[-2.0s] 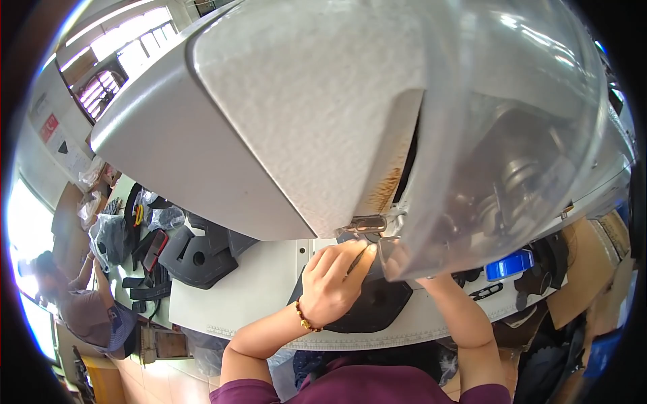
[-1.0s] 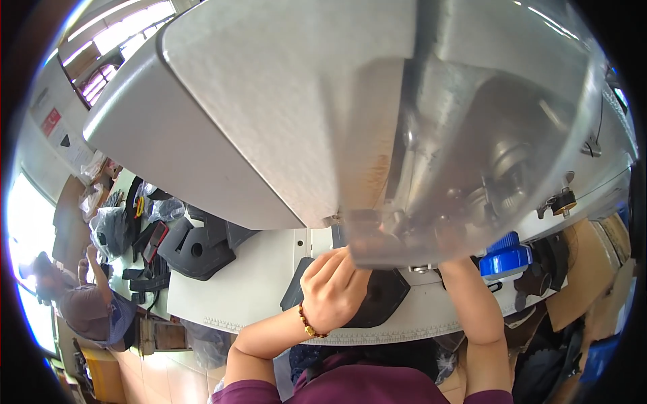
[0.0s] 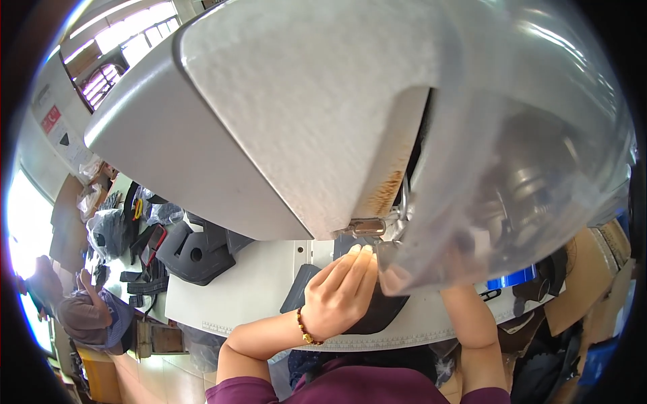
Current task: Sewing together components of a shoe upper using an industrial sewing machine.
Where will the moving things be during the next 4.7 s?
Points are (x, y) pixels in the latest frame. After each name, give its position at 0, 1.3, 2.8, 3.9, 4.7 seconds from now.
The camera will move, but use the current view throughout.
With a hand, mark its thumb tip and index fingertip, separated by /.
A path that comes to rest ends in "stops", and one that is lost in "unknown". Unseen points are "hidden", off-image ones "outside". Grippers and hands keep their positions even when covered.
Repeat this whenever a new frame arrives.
dark gray shoe upper panel with round badge: (354, 243) (364, 255) (372, 260) (344, 246) (371, 266)
left hand: (364, 275)/(369, 258) (340, 271)/(356, 253) (350, 264)/(363, 254) (357, 286)/(364, 272) (343, 262)/(362, 249)
right hand: (386, 236)/(395, 206) (401, 265)/(407, 258) (389, 241)/(403, 204) (397, 239)/(400, 235) (386, 246)/(390, 238)

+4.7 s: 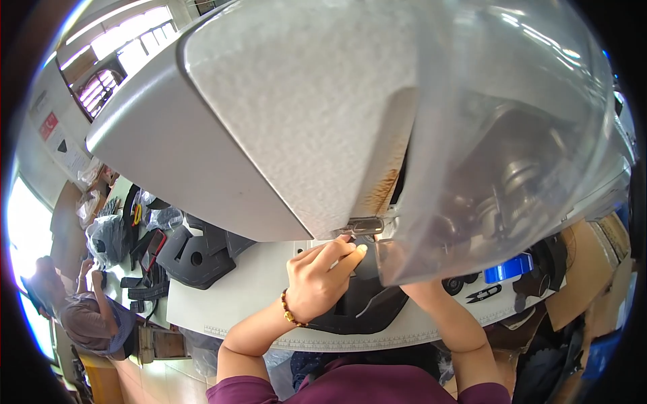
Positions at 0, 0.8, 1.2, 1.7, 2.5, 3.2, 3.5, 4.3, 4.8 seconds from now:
dark gray shoe upper panel with round badge: (371, 267) (390, 292) hidden hidden hidden (370, 288) (377, 296) (360, 290) (353, 287)
left hand: (343, 263)/(361, 250) (351, 272)/(359, 264) (352, 281)/(355, 277) (353, 281)/(367, 258) (335, 274)/(355, 263) (335, 269)/(355, 255) (357, 275)/(359, 267) (346, 283)/(354, 270) (342, 274)/(359, 256)
right hand: (385, 246)/(390, 239) (403, 243)/(405, 228) (394, 236)/(396, 227) (386, 233)/(391, 222) (385, 235)/(383, 230) (388, 247)/(399, 246) (392, 236)/(401, 236) (385, 251)/(389, 218) (387, 254)/(394, 239)

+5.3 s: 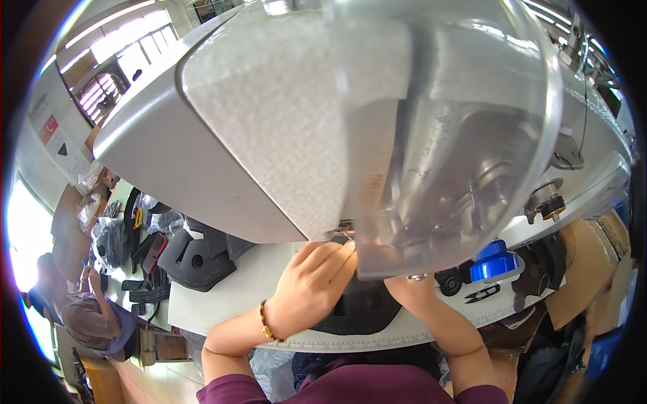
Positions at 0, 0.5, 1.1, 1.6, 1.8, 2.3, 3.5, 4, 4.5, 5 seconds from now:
dark gray shoe upper panel with round badge: (352, 275) (334, 265) (314, 254) (306, 258) (302, 258) (355, 262) (364, 261) stops
left hand: (342, 285)/(358, 259) (346, 275)/(350, 270) (345, 283)/(350, 271) (345, 275)/(358, 250) (339, 272)/(357, 248) (341, 273)/(357, 252) (344, 270)/(360, 253) (332, 264)/(353, 249) (331, 264)/(352, 248) (324, 260)/(348, 246)
right hand: (372, 262)/(387, 255) (396, 251)/(401, 248) (391, 240)/(394, 225) (388, 248)/(381, 232) (378, 259)/(382, 239) (405, 232)/(415, 230) (389, 257)/(391, 250) (386, 251)/(385, 248) (378, 255)/(378, 247) (383, 254)/(386, 247)

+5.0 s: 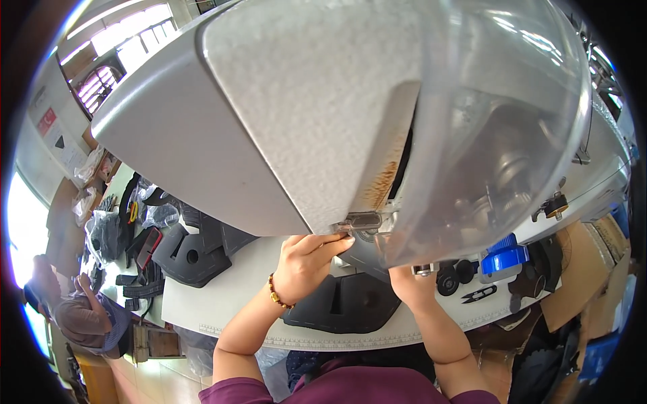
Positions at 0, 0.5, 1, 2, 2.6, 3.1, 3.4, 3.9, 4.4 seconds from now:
dark gray shoe upper panel with round badge: (364, 257) (354, 255) (350, 253) (434, 330) (381, 308) (376, 310) (369, 310) (246, 223) (252, 219)
left hand: (323, 256)/(349, 243) (324, 238)/(341, 232) (326, 229)/(341, 224) (405, 341)/(429, 319) (365, 319)/(370, 293) (358, 320)/(381, 299) (346, 322)/(365, 295) (237, 237)/(251, 228) (328, 317)/(298, 272)
right hand: (383, 251)/(387, 245) (373, 255)/(377, 246) (371, 248)/(375, 242) (472, 354)/(475, 346) (439, 307)/(420, 303) (435, 299)/(414, 296) (427, 304)/(406, 304) (429, 256)/(431, 252) (429, 228)/(429, 231)

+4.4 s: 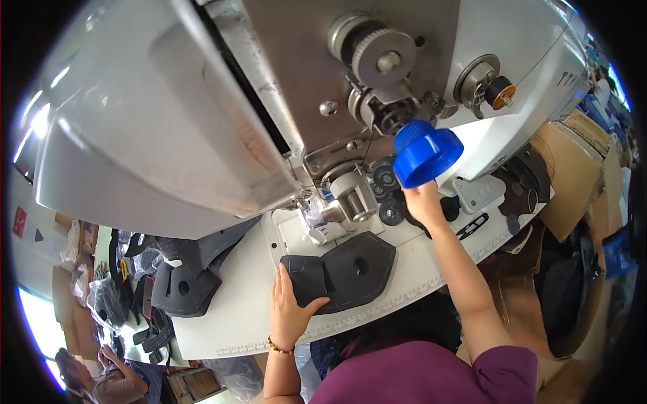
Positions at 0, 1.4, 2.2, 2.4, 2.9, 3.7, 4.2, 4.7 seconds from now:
dark gray shoe upper panel with round hole: (338, 273) (333, 287) (311, 279) (314, 269) (326, 254) (310, 256) (300, 255) (321, 252)
round black logo badge: hidden hidden (373, 235) (368, 242) (355, 259) (342, 257) (339, 266) (358, 271)
left hand: (327, 300)/(283, 266) (307, 307)/(298, 280) (325, 316)/(308, 275) (328, 304)/(318, 272) (332, 292)/(318, 269) (326, 291)/(309, 266) (328, 289)/(314, 269) (350, 292)/(340, 272)
right hand: (395, 179)/(397, 182) (391, 285)/(384, 272) (378, 234)/(376, 233) (365, 270)/(360, 264) (372, 265)/(371, 243) (358, 250)/(359, 241) (350, 266)/(341, 238) (351, 273)/(349, 252)

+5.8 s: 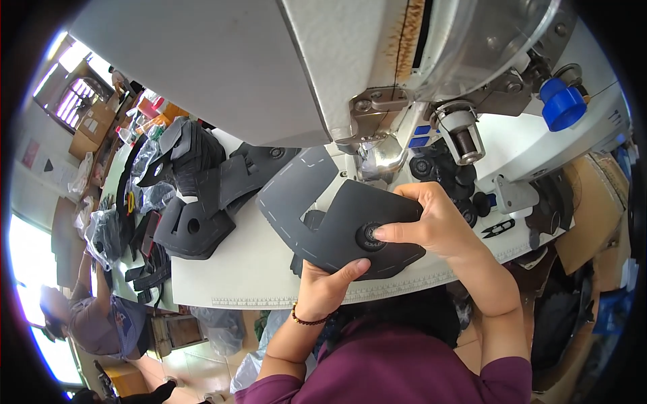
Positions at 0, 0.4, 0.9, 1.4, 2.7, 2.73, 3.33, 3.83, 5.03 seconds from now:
dark gray shoe upper panel with round hole: (344, 220) (352, 225) (348, 227) (351, 228) (347, 227) (346, 227) (347, 228) (341, 225) (372, 192)
round black logo badge: (371, 236) (371, 239) (378, 244) (379, 247) (378, 245) (378, 244) (378, 243) (373, 242) hidden
left hand: (368, 264)/(355, 226) (364, 265)/(352, 228) (368, 265)/(358, 230) (370, 267)/(359, 232) (370, 265)/(359, 231) (369, 265)/(358, 232) (370, 266)/(358, 232) (365, 262)/(353, 231) (364, 173)/(358, 151)
right hand: (381, 236)/(385, 224) (383, 240)/(384, 224) (392, 245)/(381, 218) (395, 247)/(389, 227) (395, 249)/(385, 227) (395, 249)/(385, 227) (394, 247)/(389, 231) (388, 244)/(381, 221) (396, 169)/(403, 169)

